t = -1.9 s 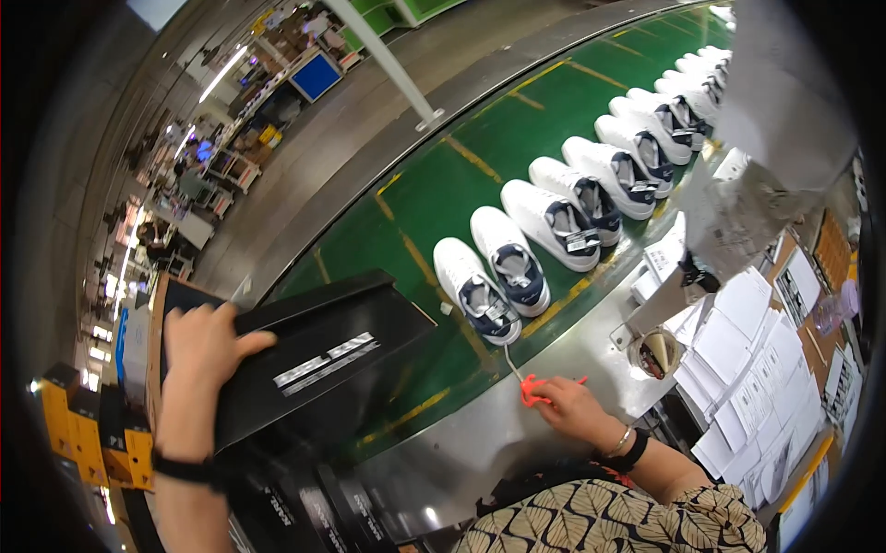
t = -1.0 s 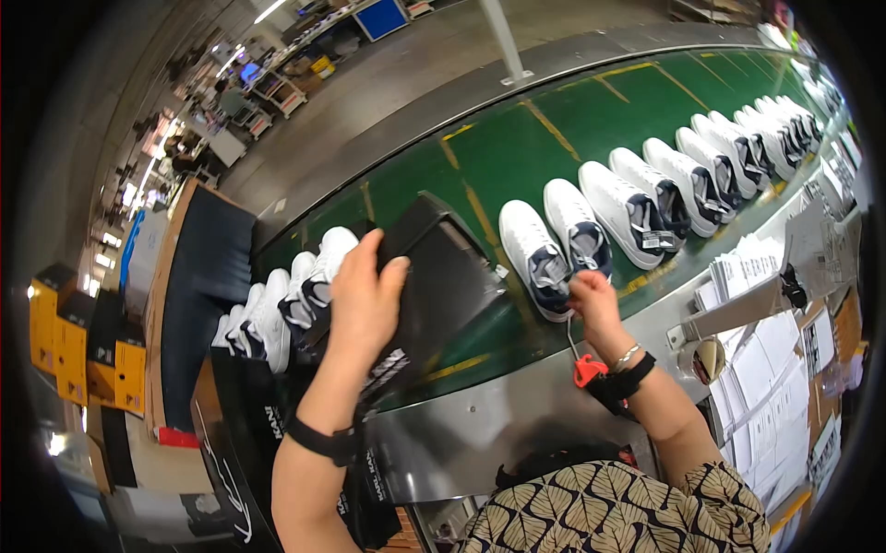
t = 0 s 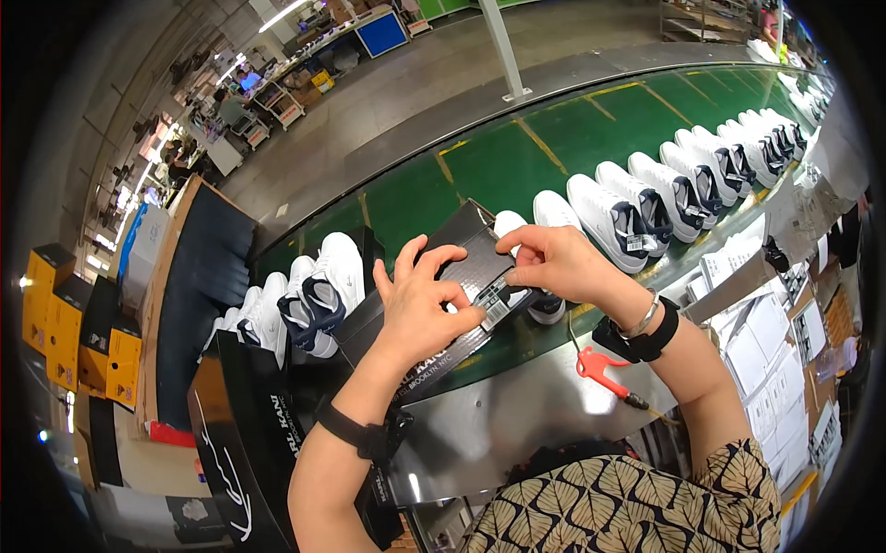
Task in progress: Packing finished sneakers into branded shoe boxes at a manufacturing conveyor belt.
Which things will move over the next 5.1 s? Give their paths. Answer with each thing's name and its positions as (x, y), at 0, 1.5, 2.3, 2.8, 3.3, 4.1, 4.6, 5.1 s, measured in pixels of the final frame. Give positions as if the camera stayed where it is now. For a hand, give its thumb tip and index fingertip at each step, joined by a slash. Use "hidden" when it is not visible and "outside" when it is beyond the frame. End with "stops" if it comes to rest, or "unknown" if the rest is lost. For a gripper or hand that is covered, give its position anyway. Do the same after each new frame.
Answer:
black Karl Kani shoe box: (440, 311) (375, 276) (410, 266) (383, 267) stops
black Karl Kani shoe box: (246, 435) (246, 435) (246, 435) (246, 435) (246, 435) (381, 315) (531, 287) (518, 290)
pair of white and navy sneakers: (540, 238) (540, 238) (532, 266) (447, 245) (390, 263) (375, 267) (366, 270) (366, 270)
barcode label sticker: (496, 300) (413, 266) hidden hidden hidden hidden hidden hidden
barcode label sticker: (640, 243) (640, 243) (640, 243) (640, 243) (640, 243) (598, 262) (613, 210) (573, 286)
left hand: (476, 317)/(459, 321) (363, 251)/(349, 232) (490, 326)/(489, 303) (481, 341)/(467, 313) (341, 544)/(280, 543) (222, 350)/(244, 327) (569, 237)/(560, 215) (557, 302)/(551, 281)
right hand: (513, 280)/(506, 252) (579, 305)/(581, 293) (556, 303)/(546, 301) (464, 251)/(451, 234) (429, 316)/(408, 301) (613, 265)/(620, 263) (648, 210)/(652, 207) (614, 276)/(622, 272)

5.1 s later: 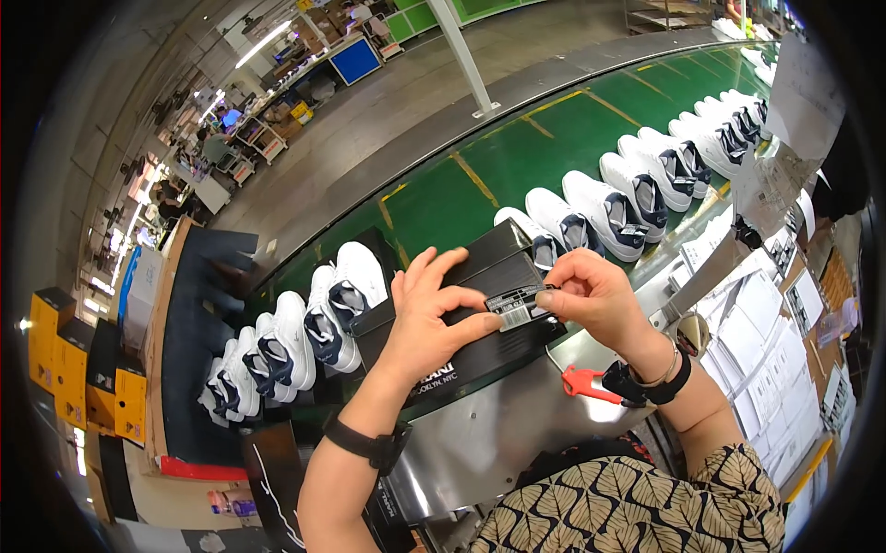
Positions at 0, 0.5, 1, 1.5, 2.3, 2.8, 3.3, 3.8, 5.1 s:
black Karl Kani shoe box: (457, 318) (454, 328) (445, 330) (435, 331) (369, 292) (421, 293) (405, 286) stops
black Karl Kani shoe box: (284, 487) (284, 487) (284, 487) (284, 487) (284, 487) (284, 487) (284, 487) (284, 487) (398, 454)
pair of white and navy sneakers: (544, 231) (544, 231) (544, 231) (544, 231) (544, 231) (514, 259) (509, 253) (390, 283) (391, 282)
barcode label sticker: (518, 307) (519, 331) (510, 332) (499, 329) (392, 306) hidden hidden hidden hidden
barcode label sticker: (608, 247) (608, 247) (608, 247) (608, 247) (608, 247) (608, 247) (608, 247) (608, 247) (590, 258)
left hand: (490, 326)/(484, 307) (490, 342)/(472, 343) (479, 341)/(467, 327) (478, 347)/(453, 277) (332, 309)/(314, 294) (467, 362)/(467, 334) (452, 344)/(444, 318) (421, 427)/(392, 411) (302, 524)/(269, 500)
right hand: (540, 298)/(550, 292) (537, 319)/(550, 307) (543, 297)/(551, 272) (538, 347)/(520, 296) (562, 321)/(559, 296) (548, 302)/(535, 293) (537, 257)/(524, 249) (428, 328)/(411, 321) (600, 256)/(611, 253)

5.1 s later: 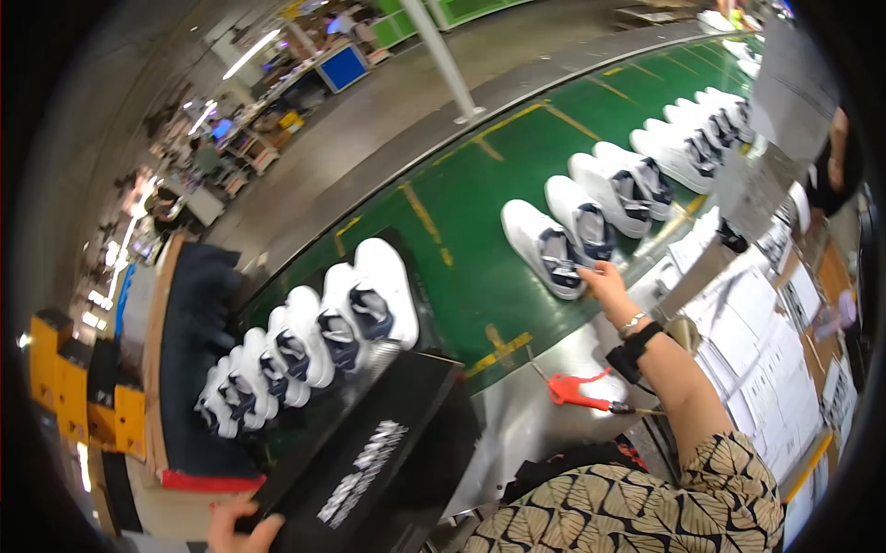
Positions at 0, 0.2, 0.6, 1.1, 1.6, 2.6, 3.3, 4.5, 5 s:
black Karl Kani shoe box: (371, 463) (389, 459) (386, 437) (401, 450) (407, 447) (424, 432) (397, 302) (456, 275) (456, 275)
black Karl Kani shoe box: (350, 491) (350, 491) (350, 491) (350, 491) (350, 491) (350, 491) (350, 491) (350, 491) (368, 499)
pair of white and navy sneakers: (561, 238) (561, 238) (561, 238) (561, 238) (561, 238) (563, 238) (560, 242) (457, 239) (437, 264)
barcode label sticker: (569, 272) (578, 270) (531, 256) (426, 401) (440, 408) (458, 393) (317, 251) hidden hidden
left hand: (279, 523)/(251, 500) (334, 447)/(307, 429) (376, 453)/(349, 409) (424, 413)/(415, 411) (438, 424)/(420, 426) (421, 394)/(378, 350) (295, 252)/(290, 246) (521, 376)/(514, 346) outside/(378, 546)
right hand: (580, 269)/(593, 266) (585, 271)/(593, 261) (548, 258)/(547, 240) (442, 377)/(423, 347) (453, 382)/(435, 353) (551, 267)/(544, 249) (576, 289)/(562, 278) (482, 275)/(472, 272) (489, 306)/(472, 287)

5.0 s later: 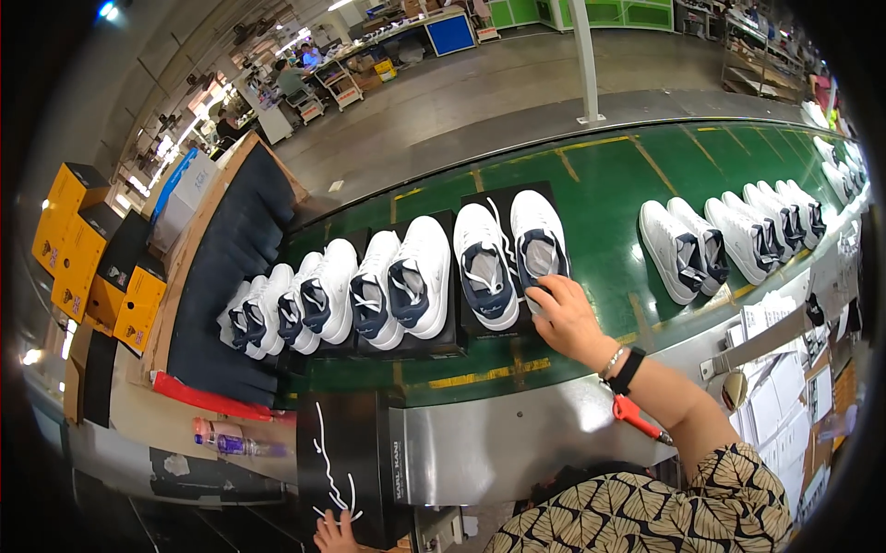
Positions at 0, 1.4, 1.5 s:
black Karl Kani shoe box: (349, 463) (511, 411) (518, 407)
pair of white and navy sneakers: (512, 257) (554, 252) (554, 252)
left hand: (369, 548)/(343, 513) (434, 440)/(414, 398) (452, 446)/(432, 390)
right hand: (544, 314)/(535, 291) (683, 276)/(686, 272) (683, 275)/(686, 271)

